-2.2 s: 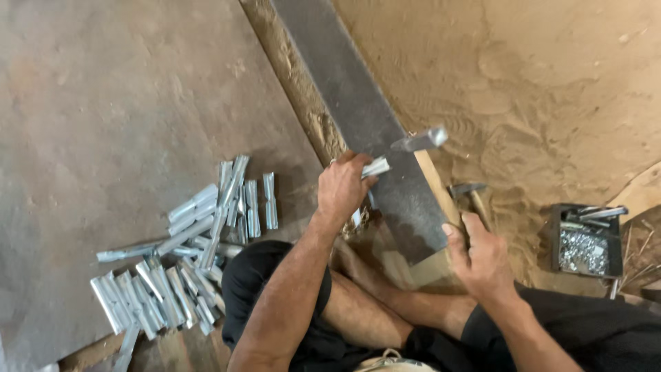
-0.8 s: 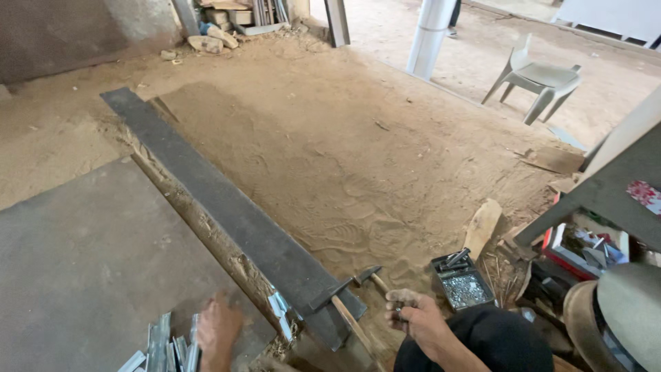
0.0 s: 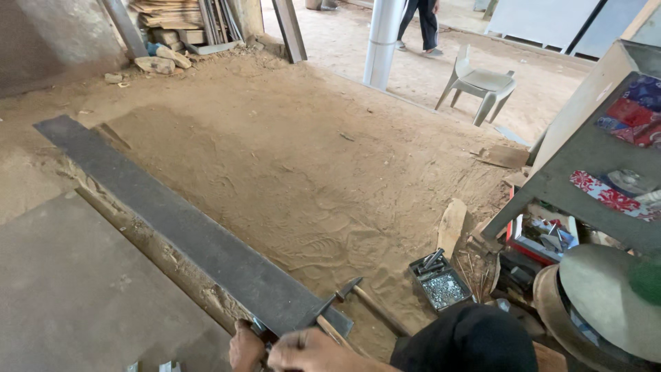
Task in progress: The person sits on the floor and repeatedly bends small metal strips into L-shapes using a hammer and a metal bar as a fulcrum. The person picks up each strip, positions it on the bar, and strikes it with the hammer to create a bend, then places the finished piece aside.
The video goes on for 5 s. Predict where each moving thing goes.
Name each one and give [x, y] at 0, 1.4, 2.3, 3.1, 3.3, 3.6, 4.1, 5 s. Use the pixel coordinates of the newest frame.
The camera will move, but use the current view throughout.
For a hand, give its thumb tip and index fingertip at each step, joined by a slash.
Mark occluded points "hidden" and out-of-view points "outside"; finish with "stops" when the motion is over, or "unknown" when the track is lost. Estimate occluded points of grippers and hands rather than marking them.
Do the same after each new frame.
long wooden-handled hammer: [330, 329] [330, 329] [330, 329] [343, 342] [320, 328] [310, 328] [296, 334] [308, 307]
folded silver metal strip: [256, 327] [226, 334] [219, 319] [254, 330] [261, 334] [268, 339] [272, 340] [265, 321]
left hand: [272, 328]/[247, 317] [224, 312]/[223, 305] [208, 301]/[214, 297] [263, 328]/[250, 317] [266, 338]/[255, 326] [274, 338]/[267, 329] [277, 344]/[270, 332] [273, 326]/[266, 312]
right hand: [273, 341]/[276, 353] outside [270, 312]/[280, 301] outside/[370, 365] [356, 357]/[364, 363] [353, 356]/[353, 339] [348, 363]/[340, 338] [358, 343]/[354, 320]

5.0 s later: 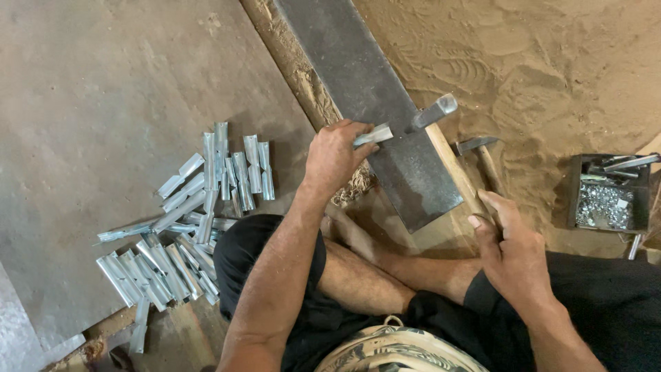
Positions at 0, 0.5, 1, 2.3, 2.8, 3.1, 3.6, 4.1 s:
long wooden-handled hammer: [452, 165] [440, 162] [442, 160] [431, 159] [432, 159] [426, 165] [442, 201] [438, 214]
folded silver metal strip: [368, 137] [370, 136] [370, 135] [372, 133] [373, 131] [371, 132] [361, 107] [371, 141]
left hand: [375, 148]/[371, 128] [374, 145]/[372, 127] [376, 146]/[372, 128] [376, 143]/[371, 126] [375, 141]/[370, 124] [375, 141]/[370, 124] [365, 114]/[359, 92] [378, 118]/[393, 113]
right hand: [476, 220]/[485, 191] [462, 212]/[472, 185] [461, 209]/[471, 183] [455, 207]/[461, 179] [454, 204]/[462, 176] [448, 205]/[456, 180] [458, 223]/[466, 227] [403, 113]/[404, 113]

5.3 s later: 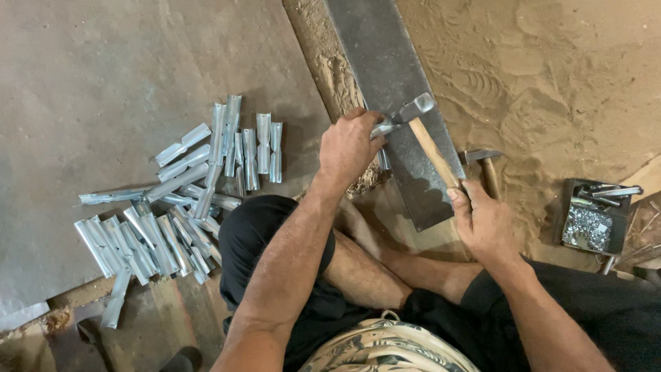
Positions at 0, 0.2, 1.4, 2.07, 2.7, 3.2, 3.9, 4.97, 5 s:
long wooden-handled hammer: [436, 158] [447, 151] [463, 152] [525, 226] [525, 226] [525, 226] [498, 235] [496, 182] [497, 176]
folded silver metal strip: [377, 130] [378, 128] [380, 128] [336, 93] [341, 93] [353, 101] [378, 142] [376, 139] [374, 134]
left hand: [383, 142]/[381, 119] [383, 142]/[381, 119] [385, 138]/[380, 119] [354, 103]/[353, 88] [342, 101]/[356, 83] [342, 80]/[363, 88] [386, 152]/[383, 133] [385, 148]/[378, 125] [385, 144]/[376, 121]
right hand: [455, 194]/[460, 184] [457, 191]/[462, 182] [457, 187]/[467, 191] [490, 206]/[488, 194] [425, 122]/[422, 124] [389, 120]/[400, 120] [462, 247]/[467, 238] [474, 214]/[486, 204] [477, 213]/[490, 202]

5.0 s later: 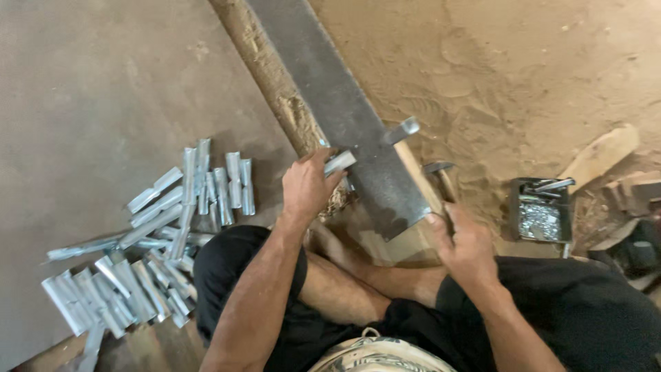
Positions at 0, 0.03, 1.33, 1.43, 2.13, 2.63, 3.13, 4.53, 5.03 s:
long wooden-handled hammer: [421, 182] [422, 177] [397, 166] [397, 168] [404, 168] [391, 170] [430, 163] [409, 233] [409, 233]
folded silver metal strip: [335, 164] [332, 160] [342, 150] [342, 150] [343, 150] [342, 151] [340, 148] [214, 172] [214, 172]
folded silver metal strip: hidden hidden hidden hidden hidden hidden hidden [304, 143] [279, 147]
left hand: [344, 172]/[334, 152] [343, 168]/[333, 149] [348, 161]/[343, 145] [347, 159]/[343, 144] [348, 163]/[342, 146] [347, 159]/[342, 144] [347, 160]/[339, 146] [305, 135]/[305, 137] [298, 134]/[291, 136]
right hand: [430, 219]/[440, 210] [432, 219]/[443, 207] [415, 208]/[422, 194] [414, 205]/[421, 193] [414, 207]/[422, 191] [411, 206]/[418, 190] [430, 201]/[436, 203] [444, 210]/[441, 200] [446, 206]/[446, 198]

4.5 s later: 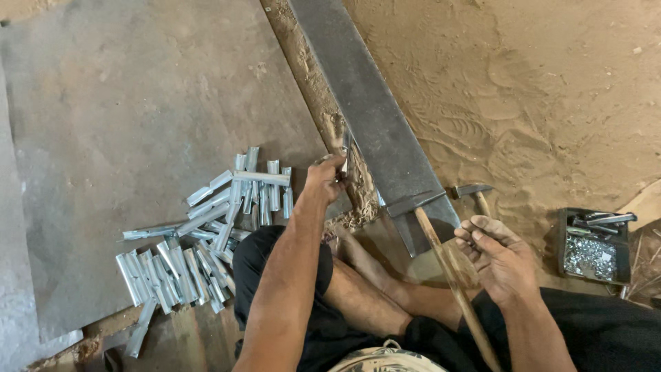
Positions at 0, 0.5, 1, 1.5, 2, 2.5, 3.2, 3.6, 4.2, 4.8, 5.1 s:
long wooden-handled hammer: [442, 254] [442, 254] [442, 254] [442, 254] [446, 245] [429, 207] [460, 205] [452, 206] [440, 193] [430, 198] [447, 183]
folded silver metal strip: [344, 158] [320, 160] [330, 156] [358, 162] [376, 184] [374, 184] [372, 170] [380, 173] [382, 174] [382, 174] [374, 164]
left hand: [345, 150]/[346, 152] [339, 150]/[332, 151] [326, 140]/[334, 141] [363, 165]/[355, 154] [381, 192]/[376, 178] [379, 192]/[376, 179] [380, 181]/[373, 164] [386, 181]/[383, 165] [385, 183]/[383, 168] [384, 179]/[381, 166] [379, 174]/[372, 162]
right hand: [478, 234]/[477, 224] [481, 230]/[481, 222] [476, 205]/[478, 201] [386, 164]/[400, 160] [446, 276]/[462, 264] [439, 243]/[450, 232] [464, 240]/[479, 232] [463, 241]/[473, 231] [446, 230]/[453, 216] [442, 229]/[440, 226] [451, 216]/[461, 213]

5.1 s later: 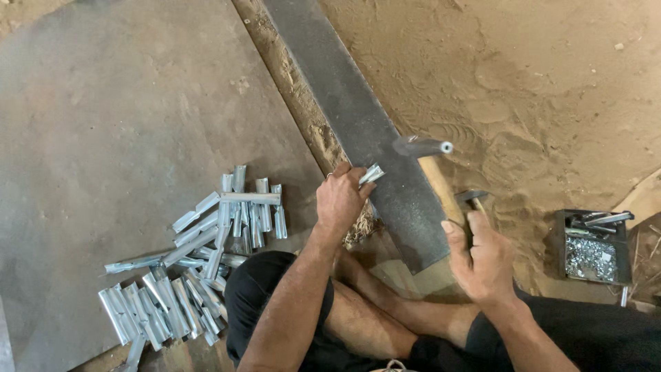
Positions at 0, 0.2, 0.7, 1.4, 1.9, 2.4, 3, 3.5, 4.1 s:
long wooden-handled hammer: [444, 196] [427, 200] [454, 270] [454, 270] [454, 270] [454, 270] [450, 263] [438, 212] [426, 208]
folded silver metal strip: [367, 177] [366, 177] [347, 168] [337, 155] [329, 161] [349, 164] [365, 186] [364, 192] [366, 192]
left hand: [372, 187]/[364, 174] [373, 187]/[364, 175] [350, 168]/[356, 155] [337, 162]/[347, 150] [325, 150]/[340, 163] [349, 159]/[347, 144] [372, 194]/[365, 178] [370, 201]/[364, 186] [372, 201]/[364, 184]
right hand: [450, 230]/[460, 224] [430, 225]/[443, 227] [537, 248]/[535, 250] [573, 263]/[572, 256] outside [470, 170]/[467, 167] [436, 238]/[461, 227] [451, 241]/[461, 247] [446, 234]/[454, 233]

